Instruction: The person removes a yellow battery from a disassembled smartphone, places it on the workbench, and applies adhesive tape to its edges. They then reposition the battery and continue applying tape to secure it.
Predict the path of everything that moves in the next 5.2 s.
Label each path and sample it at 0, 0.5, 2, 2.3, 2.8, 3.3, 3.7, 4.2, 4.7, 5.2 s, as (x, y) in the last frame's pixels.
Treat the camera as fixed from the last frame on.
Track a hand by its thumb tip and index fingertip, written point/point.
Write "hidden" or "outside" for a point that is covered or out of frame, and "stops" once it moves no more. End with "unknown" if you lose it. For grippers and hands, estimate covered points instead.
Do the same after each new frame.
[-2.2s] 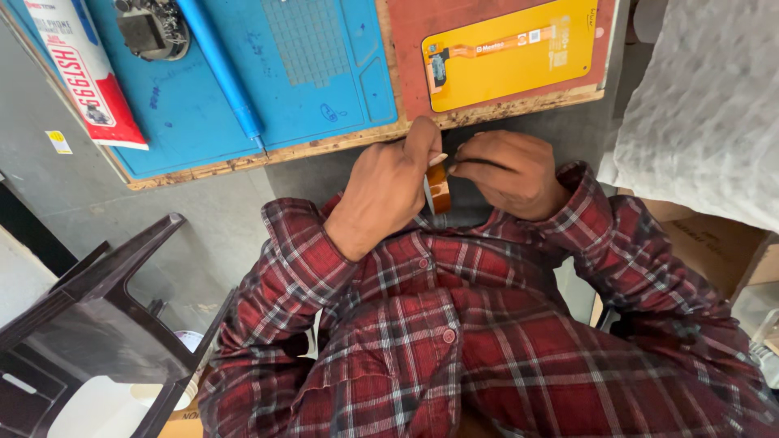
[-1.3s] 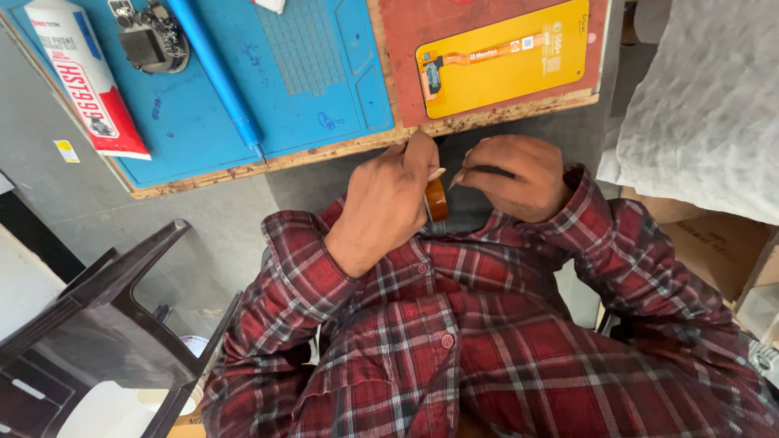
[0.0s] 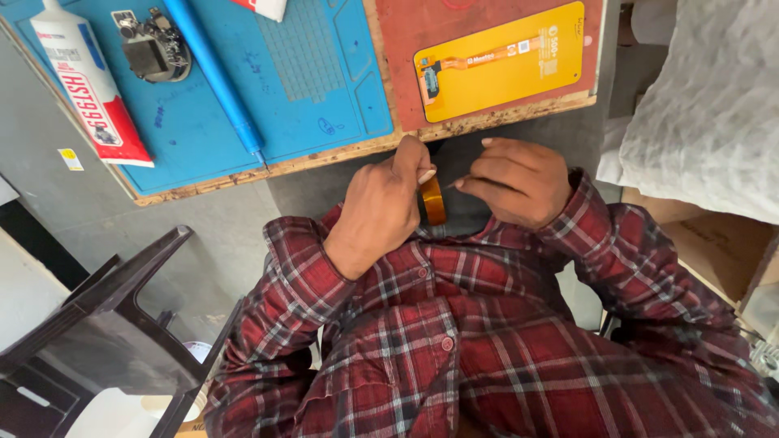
left hand: (418, 173)/(419, 163) (422, 169)/(418, 160) (423, 166)/(419, 160) (419, 163)/(415, 156) (419, 168)/(417, 163) (421, 169)/(420, 161) (424, 168)/(423, 159) (421, 169)/(420, 159) (420, 164)/(419, 156) (418, 156)/(415, 146)
right hand: (468, 186)/(463, 183) (470, 198)/(461, 187) (461, 193)/(455, 181) (485, 202)/(464, 189) (456, 187)/(449, 192) (457, 197)/(447, 195) (466, 187)/(458, 188) (455, 195)/(445, 193) (456, 195)/(442, 191) (473, 186)/(458, 190)

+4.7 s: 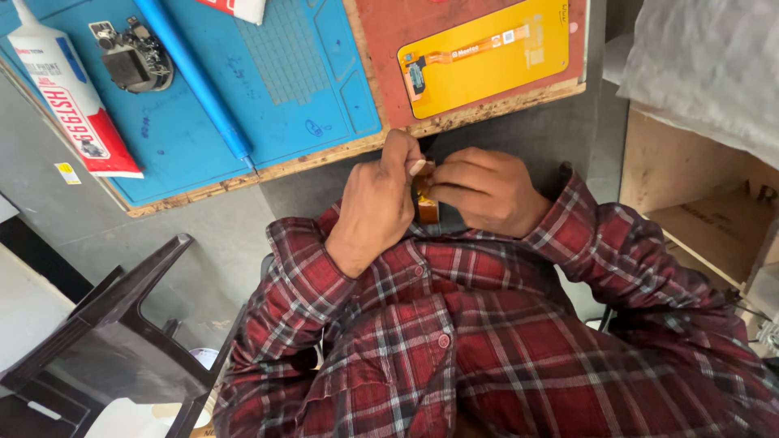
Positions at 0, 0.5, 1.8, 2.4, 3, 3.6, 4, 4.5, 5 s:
small piece of amber tape: hidden (417, 170) (362, 162) (370, 153) (412, 112) (434, 105) (420, 81) stops
left hand: (411, 160)/(409, 152) (409, 152)/(404, 142) (349, 150)/(342, 150) (357, 138)/(349, 132) (402, 107)/(391, 100) (428, 92)/(419, 80) (414, 66)/(412, 57) stops
right hand: (449, 189)/(435, 186) (466, 179)/(450, 185) unknown

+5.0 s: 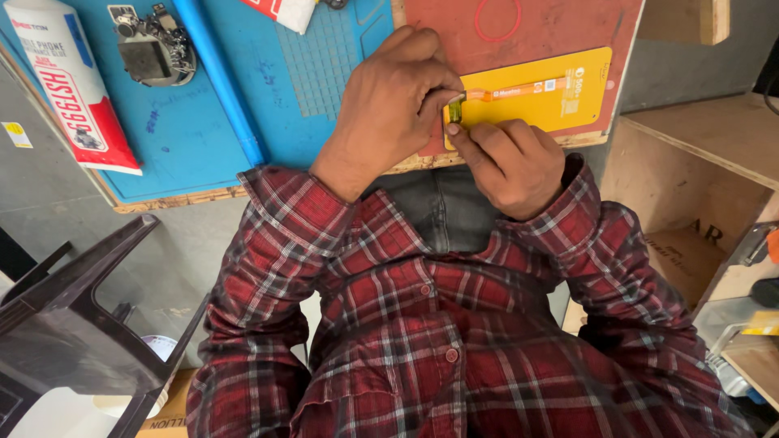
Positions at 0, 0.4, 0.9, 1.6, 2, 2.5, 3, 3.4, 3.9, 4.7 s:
left hand: (454, 98)/(450, 90) (450, 95)/(449, 89) (449, 92)/(447, 86) (448, 90)/(446, 84) (446, 90)/(445, 83) (445, 92)/(443, 83) (452, 92)/(443, 88) (453, 93)/(447, 83) (457, 122)/(453, 78) (456, 91)/(443, 82)
right hand: (471, 145)/(453, 121) (469, 144)/(452, 119) (466, 142)/(454, 122) (463, 142)/(450, 119) (464, 143)/(448, 117) (450, 162)/(454, 131) (448, 169)/(457, 124) (450, 175)/(447, 132) (456, 174)/(457, 136) (451, 167)/(456, 117)

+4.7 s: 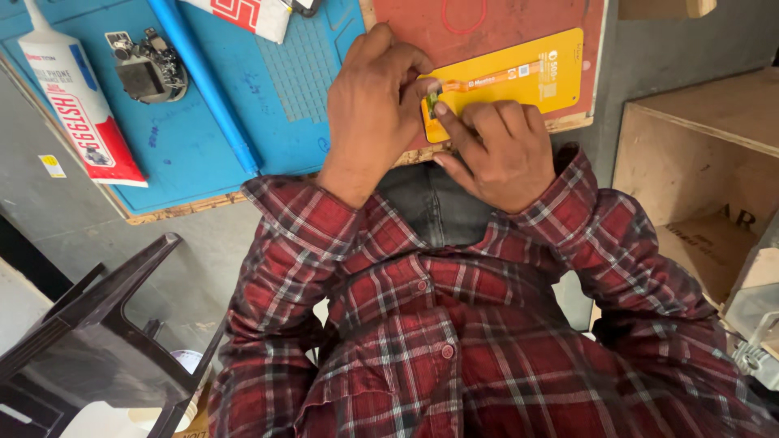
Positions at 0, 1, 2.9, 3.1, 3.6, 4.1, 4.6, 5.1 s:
disassembled smartphone body: hidden hidden outside outside (388, 97) (462, 37) (471, 43) (472, 32)
left hand: (436, 84)/(422, 76) (481, 140)/(479, 59) (329, 195)/(314, 168) (323, 196)/(307, 170) (337, 156)/(264, 67) outside outside (422, 11)/outside
right hand: (440, 160)/(439, 110) (536, 125)/(581, 28) unknown

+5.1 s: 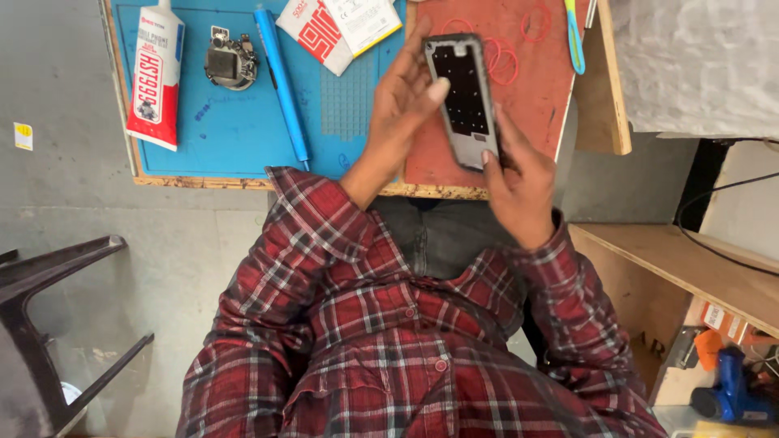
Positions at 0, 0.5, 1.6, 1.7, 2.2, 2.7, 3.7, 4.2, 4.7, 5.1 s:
disassembled smartphone body: (464, 102) (436, 131) (456, 152) (457, 153) (460, 154) (461, 157) (462, 153) (465, 162) (464, 169) (465, 169)
left hand: (434, 79)/(428, 18) (375, 76)/(453, 57) (417, 111)/(477, 101) (417, 111)/(477, 104) (418, 115)/(483, 104) (424, 113)/(482, 107) (419, 113)/(485, 94) (426, 114)/(490, 101) (427, 109)/(496, 108) (425, 109)/(496, 110)
right hand: (478, 156)/(487, 109) (454, 169)/(466, 133) (461, 151)/(472, 146) (462, 151)/(473, 145) (464, 153)/(475, 146) (465, 151)/(480, 143) (490, 138)/(503, 113) (500, 132)/(508, 127) stops

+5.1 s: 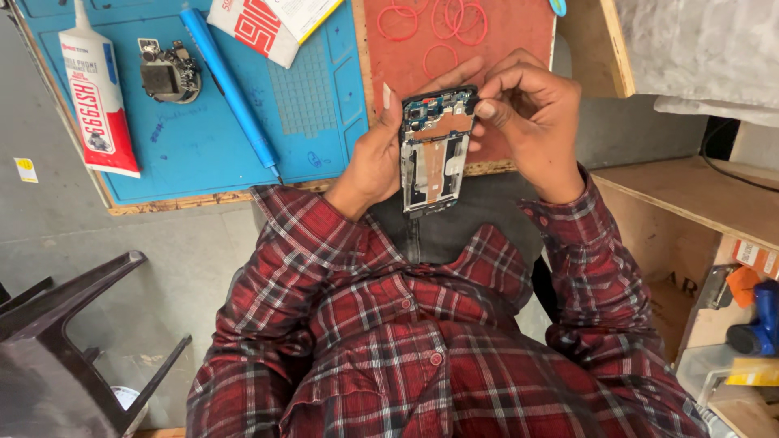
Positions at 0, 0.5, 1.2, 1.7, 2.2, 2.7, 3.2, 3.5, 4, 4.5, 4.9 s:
disassembled smartphone body: (437, 148) (437, 150) (435, 148) (445, 153) (452, 150) (459, 150) (458, 153) (459, 159) (448, 161) stops
left hand: (381, 90)/(467, 73) (382, 85)/(469, 76) (380, 82)/(462, 77) (402, 107)/(469, 77) (424, 137)/(454, 67) (430, 140)/(455, 69) (425, 140)/(453, 69) (417, 137)/(458, 71) (386, 111)/(453, 66) (390, 111)/(458, 70) (393, 110)/(460, 72)
right hand: (475, 101)/(483, 97) (473, 101)/(481, 97) (470, 97)/(478, 91) (456, 134)/(460, 120) (447, 140)/(455, 133) (452, 140)/(461, 136) (453, 148)/(464, 130) (477, 132)/(483, 118) (458, 149)/(476, 89) (459, 148)/(479, 97) (466, 146)/(483, 102)

